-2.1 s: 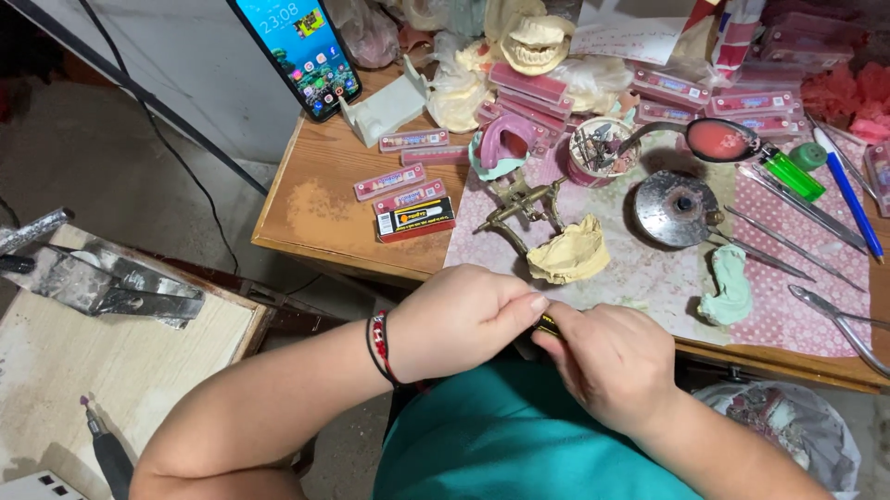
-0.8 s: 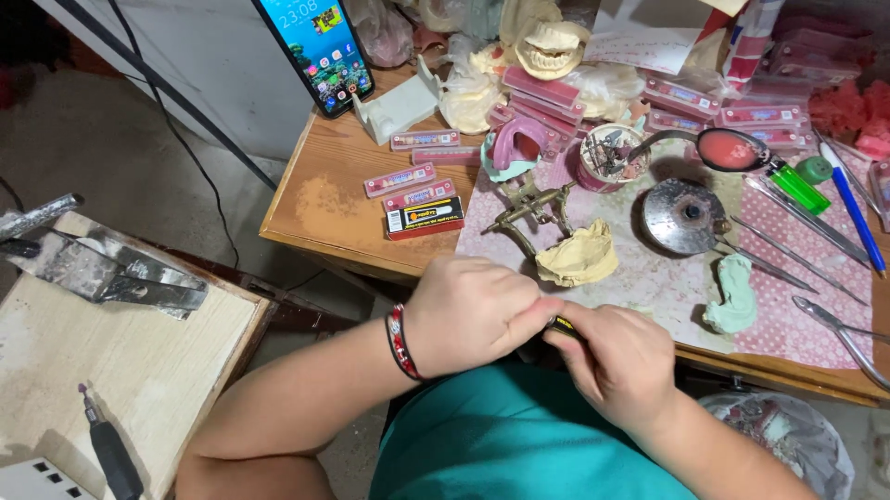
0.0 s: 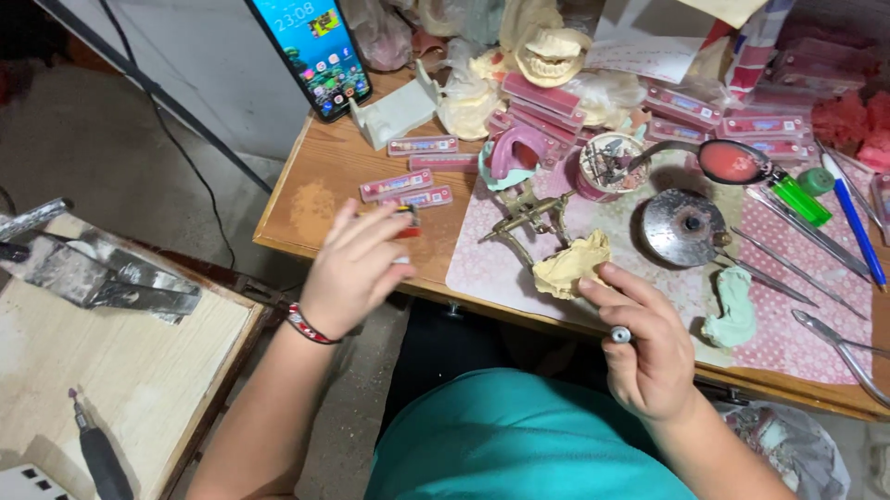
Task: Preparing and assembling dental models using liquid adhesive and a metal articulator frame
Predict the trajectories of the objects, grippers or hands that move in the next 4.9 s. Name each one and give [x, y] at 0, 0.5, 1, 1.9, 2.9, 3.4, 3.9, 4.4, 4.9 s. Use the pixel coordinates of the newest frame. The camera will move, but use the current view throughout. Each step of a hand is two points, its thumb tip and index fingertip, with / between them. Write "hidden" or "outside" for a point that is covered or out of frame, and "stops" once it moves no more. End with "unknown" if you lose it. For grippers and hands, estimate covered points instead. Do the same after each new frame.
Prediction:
black and yellow glue tube: [620, 335] [643, 352] [648, 356] [630, 278] [650, 278] [614, 288] [616, 284] [631, 287] [618, 259]
red and black glue box: [406, 222] [399, 202] [369, 216] stops
metal articulator with dental casts: [531, 214] [531, 214] [574, 232] [573, 225] [569, 229] stops
left hand: [417, 271]/[404, 259] [432, 242]/[427, 213] [595, 236]/[597, 160] [592, 228]/[586, 153] [584, 227]/[584, 154] [585, 228]/[582, 157] [587, 229]/[583, 155] [579, 230]/[582, 157] [578, 229]/[578, 158]
right hand: [617, 346]/[605, 319] [640, 363]/[626, 338] [649, 367]/[630, 343] [628, 282]/[626, 265] [647, 281]/[647, 268] [597, 289]/[598, 275] [601, 287]/[602, 273] [619, 288]/[618, 279] [611, 259]/[609, 250]

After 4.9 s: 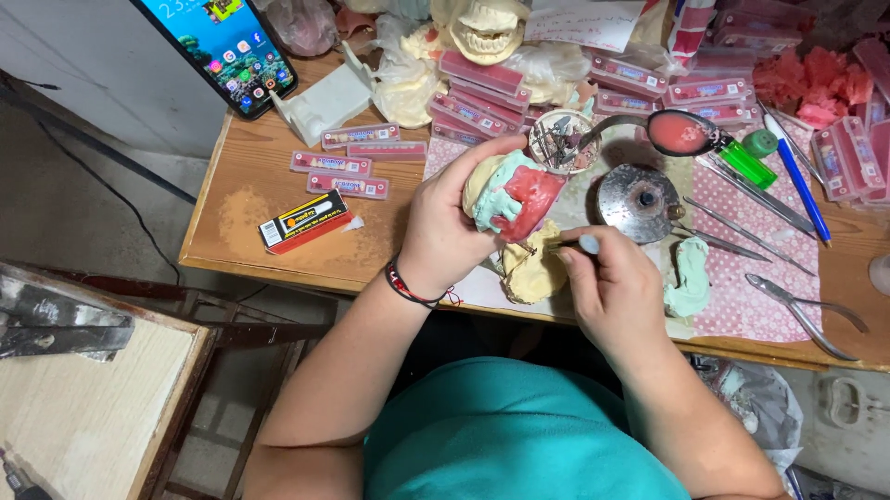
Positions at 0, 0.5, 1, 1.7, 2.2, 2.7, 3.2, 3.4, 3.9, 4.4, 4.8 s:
black and yellow glue tube: [574, 244] [663, 293] [703, 350] [748, 289] [690, 327] [591, 269] [599, 270] [613, 273] [602, 270] [646, 283] [641, 278]
metal articulator with dental casts: [519, 222] [520, 220] [521, 220] [519, 222] [519, 221] [519, 221] [520, 221] [520, 219] [524, 219] [519, 216] [475, 194]
mint green dental arch model: [690, 278] [690, 278] [690, 278] [697, 281] [628, 307] [549, 267] [551, 267] [551, 265] [553, 265] [523, 229] [523, 229]
left hand: [530, 220]/[522, 143] [546, 224]/[526, 137] [541, 229]/[513, 127] [536, 225]/[518, 142] [534, 228]/[517, 144] [522, 232]/[515, 140] [530, 229]/[520, 136] [526, 228]/[517, 138] [538, 226]/[527, 135] [508, 201]/[509, 114] [467, 163]/[432, 105]
right hand: [567, 245]/[564, 236] [664, 314]/[689, 306] [678, 356]/[692, 339] [668, 324]/[728, 291] [603, 360]/[664, 315] [520, 304]/[577, 271] [529, 311]/[582, 271] [551, 288]/[594, 276] [548, 286]/[588, 270] [589, 287]/[622, 281] [589, 288]/[620, 277]

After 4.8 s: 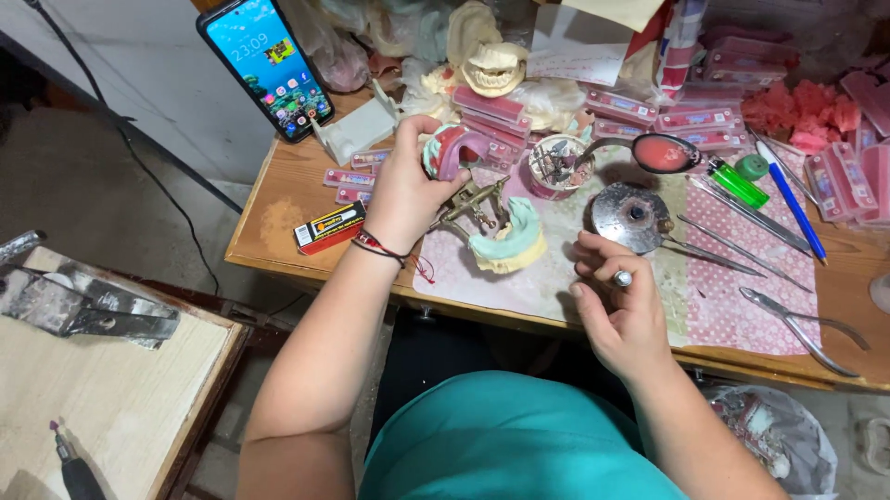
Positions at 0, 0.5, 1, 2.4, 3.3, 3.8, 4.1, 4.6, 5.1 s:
black and yellow glue tube: [620, 278] [626, 277] [573, 327] [576, 332] [591, 345] [584, 336] [580, 346] [581, 351] [608, 377]
small white glue cap: hidden hidden hidden [563, 328] [560, 329] [560, 324] [563, 337] [572, 354] [581, 370]
left hand: [468, 176]/[438, 127] [451, 186]/[414, 121] [368, 247]/[372, 240] [560, 319]/[561, 318] [572, 335]/[579, 322] [560, 318]/[539, 343] [562, 331]/[524, 343] [564, 338]/[527, 371] [599, 389]/[569, 362]
right hand: [573, 287]/[601, 277] [587, 284]/[606, 275] [564, 345]/[548, 308] [580, 341]/[593, 322] [570, 354]/[590, 324] [569, 346]/[584, 316] [561, 356]/[580, 327] [582, 361]/[588, 331] [599, 389]/[583, 366]

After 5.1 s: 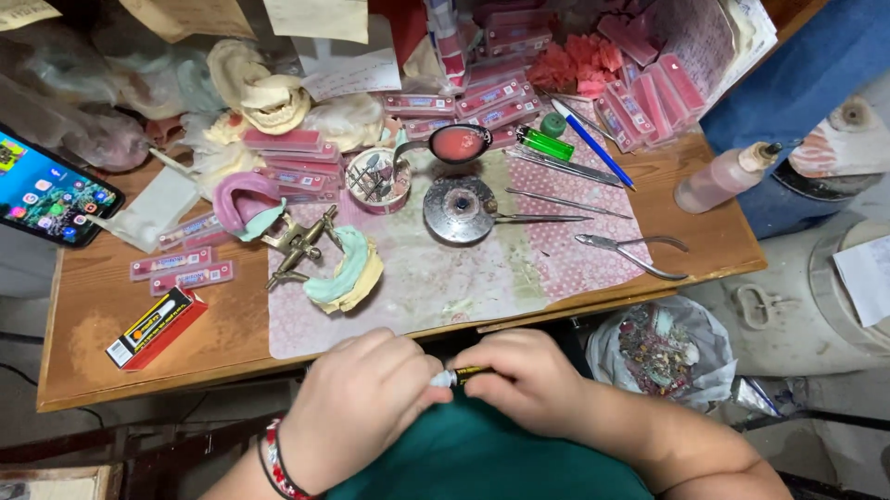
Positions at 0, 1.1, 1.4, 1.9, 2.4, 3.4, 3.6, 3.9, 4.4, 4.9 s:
black and yellow glue tube: [470, 374] [474, 347] [482, 371] [606, 263] [614, 184] [420, 360] [410, 366] [417, 365] [419, 376] [408, 403]
small white glue cap: [442, 379] hidden hidden hidden [602, 172] [386, 371] [384, 378] [384, 382] [385, 387] [392, 379]
left hand: [457, 394]/[426, 377] [458, 349]/[440, 358] [467, 373]/[441, 379] [409, 356]/[428, 341] [422, 356]/[441, 347] [385, 382]/[369, 356] [398, 387]/[382, 366] [392, 391]/[394, 360] [389, 396]/[373, 395] [316, 415]/[320, 350]
right hand: [466, 389]/[453, 368] [473, 362]/[472, 329] [487, 348]/[491, 394] [577, 270]/[575, 285] [586, 185]/[607, 179] [431, 369]/[429, 343] [419, 386]/[423, 355] [433, 361]/[425, 347] [426, 389]/[422, 365] [401, 402]/[398, 413]

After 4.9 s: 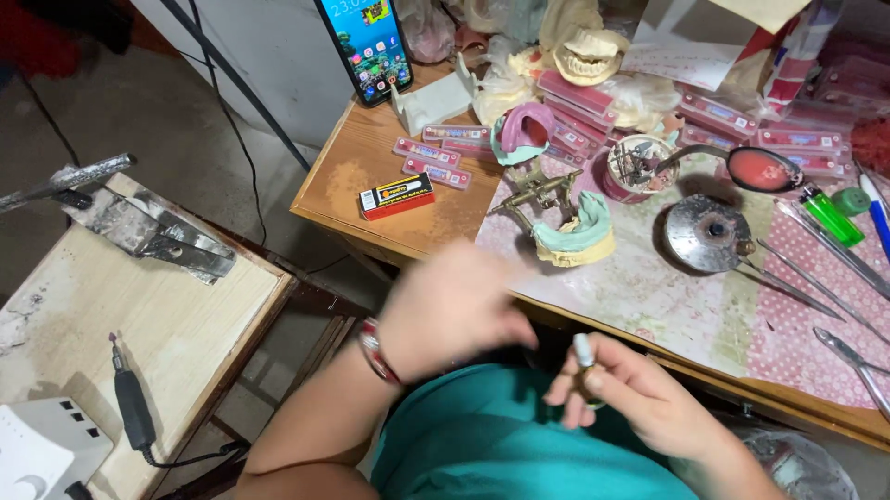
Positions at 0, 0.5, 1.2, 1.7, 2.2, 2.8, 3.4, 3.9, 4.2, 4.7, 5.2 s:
black and yellow glue tube: [588, 378] [650, 359] [724, 367] hidden hidden hidden hidden hidden hidden hidden hidden
small white glue cap: [583, 349] [709, 353] hidden hidden hidden hidden hidden hidden hidden hidden hidden
red and black glue box: [396, 197] [505, 273] [675, 357] outside hidden hidden hidden hidden hidden hidden hidden
left hand: [545, 338]/[540, 287] [491, 285]/[509, 255] [671, 384]/[694, 336] [511, 243]/[493, 238] [488, 228]/[485, 218] [551, 260]/[528, 221] [574, 249]/[591, 226] [578, 247]/[588, 227] [572, 247]/[583, 231] [577, 249]/[551, 194] [524, 87]/[518, 99]
right hand: [586, 374]/[568, 380] [685, 372]/[684, 339] [772, 426]/[766, 327] outside outside [886, 206]/outside [616, 241]/[603, 217] [613, 236]/[598, 219] [610, 238]/[596, 223] [588, 265]/[630, 200] [576, 272]/[646, 199]

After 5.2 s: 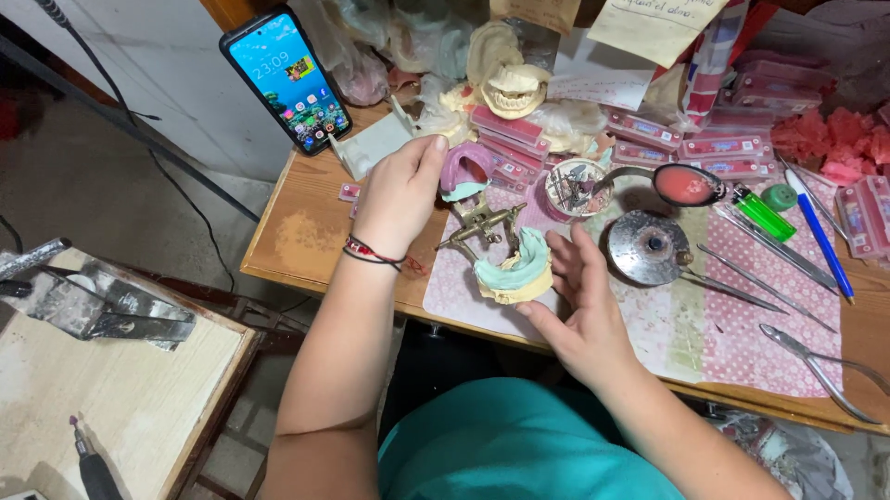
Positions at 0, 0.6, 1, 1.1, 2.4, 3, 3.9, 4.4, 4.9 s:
metal articulator with dental casts: [484, 222] [497, 232] [517, 260] [521, 265] [524, 279] [534, 278] [537, 280] [525, 276] [509, 261]
mint green dental arch model: [523, 265] [524, 267] [534, 278] [542, 280] [526, 308] [539, 305] [554, 305] [537, 299] [555, 309]
left hand: [442, 138]/[444, 143] [498, 210]/[482, 158] [529, 273]/[517, 206] [534, 280]/[528, 216] [525, 325]/[526, 229] [535, 306]/[544, 238] [551, 303]/[557, 224] [531, 266]/[530, 209] [491, 200]/[506, 186]
right hand: [521, 308]/[577, 229] [521, 310]/[572, 232] [526, 317]/[580, 239] [526, 319]/[581, 240] [536, 349]/[602, 263] [524, 338]/[592, 256] [534, 326]/[573, 279] [526, 331]/[563, 284] [533, 357]/[578, 292]

